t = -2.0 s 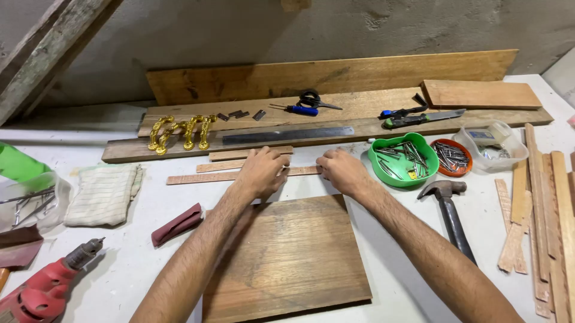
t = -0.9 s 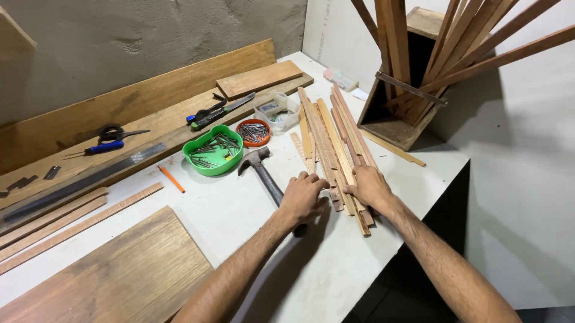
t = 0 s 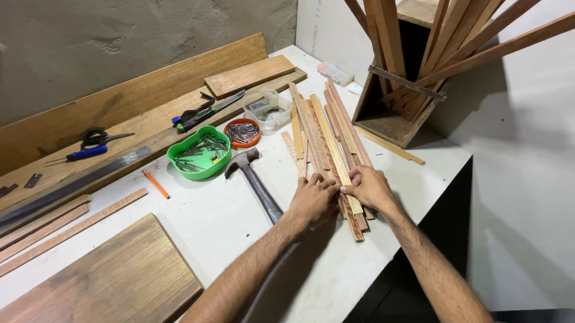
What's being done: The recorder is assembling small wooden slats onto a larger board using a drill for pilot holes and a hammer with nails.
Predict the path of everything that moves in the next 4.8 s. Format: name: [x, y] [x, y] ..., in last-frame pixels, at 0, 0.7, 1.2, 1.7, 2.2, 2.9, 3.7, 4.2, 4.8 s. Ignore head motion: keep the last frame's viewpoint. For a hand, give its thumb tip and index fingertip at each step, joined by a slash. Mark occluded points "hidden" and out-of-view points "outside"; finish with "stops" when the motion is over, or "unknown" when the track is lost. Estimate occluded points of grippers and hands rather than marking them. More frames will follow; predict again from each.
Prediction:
thin wooden slat: [336, 154] [302, 138] [102, 244] outside outside outside outside outside outside
folded maroon sandpaper: outside outside outside outside outside outside [24, 321] [157, 258] [150, 261]
left hand: [335, 208]/[336, 186] [317, 203]/[325, 179] [183, 244]/[177, 219] outside outside outside outside [74, 322]/[80, 312] outside/[89, 307]
right hand: [342, 190]/[351, 177] [338, 180]/[347, 177] [190, 253]/[200, 240] [110, 314]/[103, 299] outside outside outside [157, 270]/[131, 267] [145, 268]/[124, 272]

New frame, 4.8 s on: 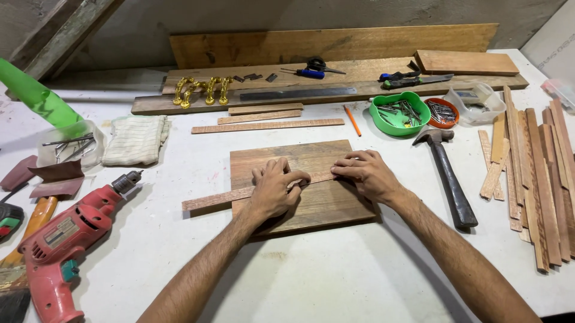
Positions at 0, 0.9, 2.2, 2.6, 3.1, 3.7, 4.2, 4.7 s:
folded maroon sandpaper: [340, 175] [358, 174] [335, 171] [351, 171] [342, 170] [356, 170] [331, 172] [356, 169]
left hand: [298, 187]/[306, 181] [306, 184]/[326, 176] [323, 177]/[317, 173] [318, 180]/[312, 178] [319, 179]/[316, 176] [308, 183]/[315, 181] [322, 178]/[316, 172] [312, 179]/[310, 179]
right hand: [347, 177]/[332, 171] [366, 183]/[351, 169] [351, 174]/[330, 167] [361, 176]/[343, 167] [355, 177]/[337, 169] [364, 177]/[348, 166] [341, 178]/[325, 171] [363, 177]/[351, 165]

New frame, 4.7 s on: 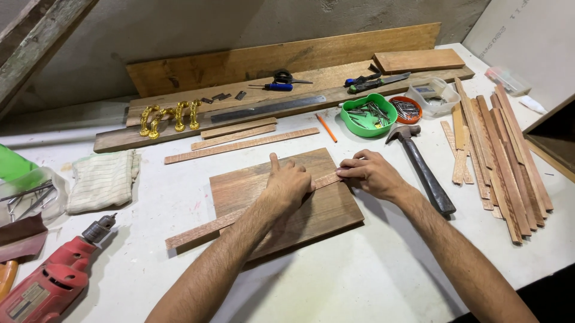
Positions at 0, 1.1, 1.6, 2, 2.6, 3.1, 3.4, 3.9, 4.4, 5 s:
thin wooden slat: [257, 209] [251, 212] [255, 209] [254, 206] [287, 197] [285, 207] [285, 206] [279, 203] [281, 204] [275, 204]
folded maroon sandpaper: [342, 177] [331, 180] [332, 172] [349, 171] [324, 175] [277, 205] [275, 200] [250, 177] [266, 190] [244, 174]
left hand: [301, 194]/[299, 195] [304, 193]/[297, 193] [288, 197]/[291, 186] [282, 198]/[277, 187] [273, 177]/[264, 173] [241, 180]/[243, 172] [239, 182]/[243, 172] [229, 184]/[232, 159] [233, 183]/[236, 166] [240, 186]/[230, 161]
right hand: [350, 183]/[337, 174] [338, 186]/[325, 178] [337, 183]/[325, 172] [352, 178]/[343, 167] [325, 181]/[318, 171] [283, 204]/[271, 199] [283, 201]/[270, 195] [256, 175]/[245, 169] [272, 194]/[262, 187] [245, 173]/[238, 167]

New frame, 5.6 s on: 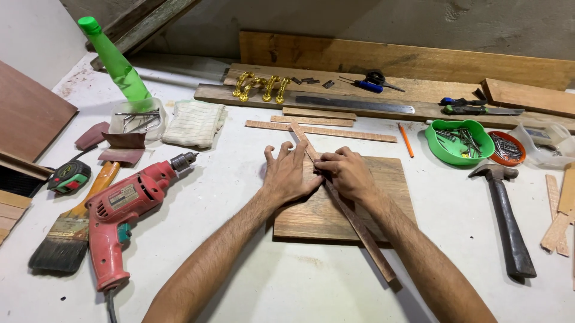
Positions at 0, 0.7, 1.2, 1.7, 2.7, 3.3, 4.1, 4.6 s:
thin wooden slat: [335, 193] [336, 191] [338, 189] [333, 186] [337, 181] [318, 181] stops
folded maroon sandpaper: [322, 171] [313, 158] [328, 174] [314, 158] [359, 201] [378, 204] [342, 191] [401, 210]
left hand: [319, 180]/[305, 142] [320, 175]/[303, 141] [321, 179]/[307, 148] [317, 177]/[302, 145] [324, 172]/[306, 148] [312, 184]/[313, 182] [325, 190]/[328, 179] [337, 206]/[341, 187]
right hand: [324, 174]/[317, 164] [316, 162]/[308, 151] [333, 174]/[324, 166] [313, 161]/[311, 149] [365, 202]/[352, 191] [385, 206]/[373, 194] [352, 195]/[338, 184] [405, 214]/[393, 203]

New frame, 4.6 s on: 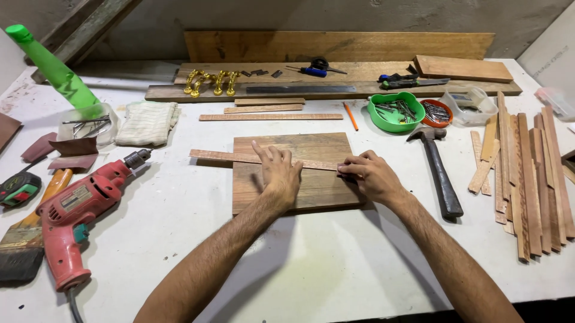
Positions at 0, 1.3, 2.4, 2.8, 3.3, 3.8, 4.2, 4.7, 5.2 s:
thin wooden slat: [274, 161] [272, 157] [262, 134] [258, 136] [257, 134] [275, 116] stops
folded maroon sandpaper: [345, 173] [318, 158] [298, 119] [302, 120] [311, 116] [325, 99] stops
left hand: [292, 182]/[294, 164] [278, 163]/[280, 155] [257, 124]/[255, 122] [260, 125]/[258, 125] [261, 126]/[261, 123] [192, 138]/[190, 135] [26, 190]/[18, 187] outside outside
right hand: [353, 178]/[341, 170] [322, 159]/[311, 149] [291, 111]/[289, 105] [293, 103]/[291, 101] [302, 110]/[301, 101] [240, 120]/[232, 112] [94, 166]/[74, 160] outside outside

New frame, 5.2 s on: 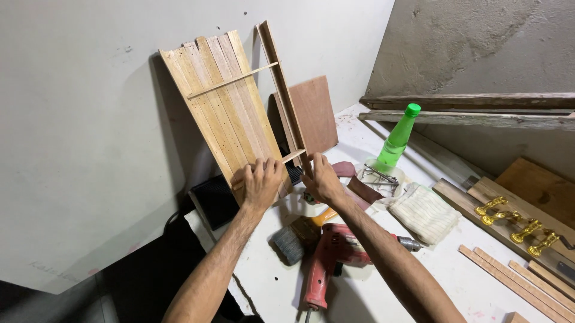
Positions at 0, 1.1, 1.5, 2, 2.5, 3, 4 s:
slatted wooden frame assembly: [235, 117] [455, 162] outside outside outside outside outside
left hand: [275, 169]/[273, 163] [514, 244]/[528, 236] outside outside outside outside outside
right hand: [303, 176]/[310, 158] outside outside outside outside outside outside

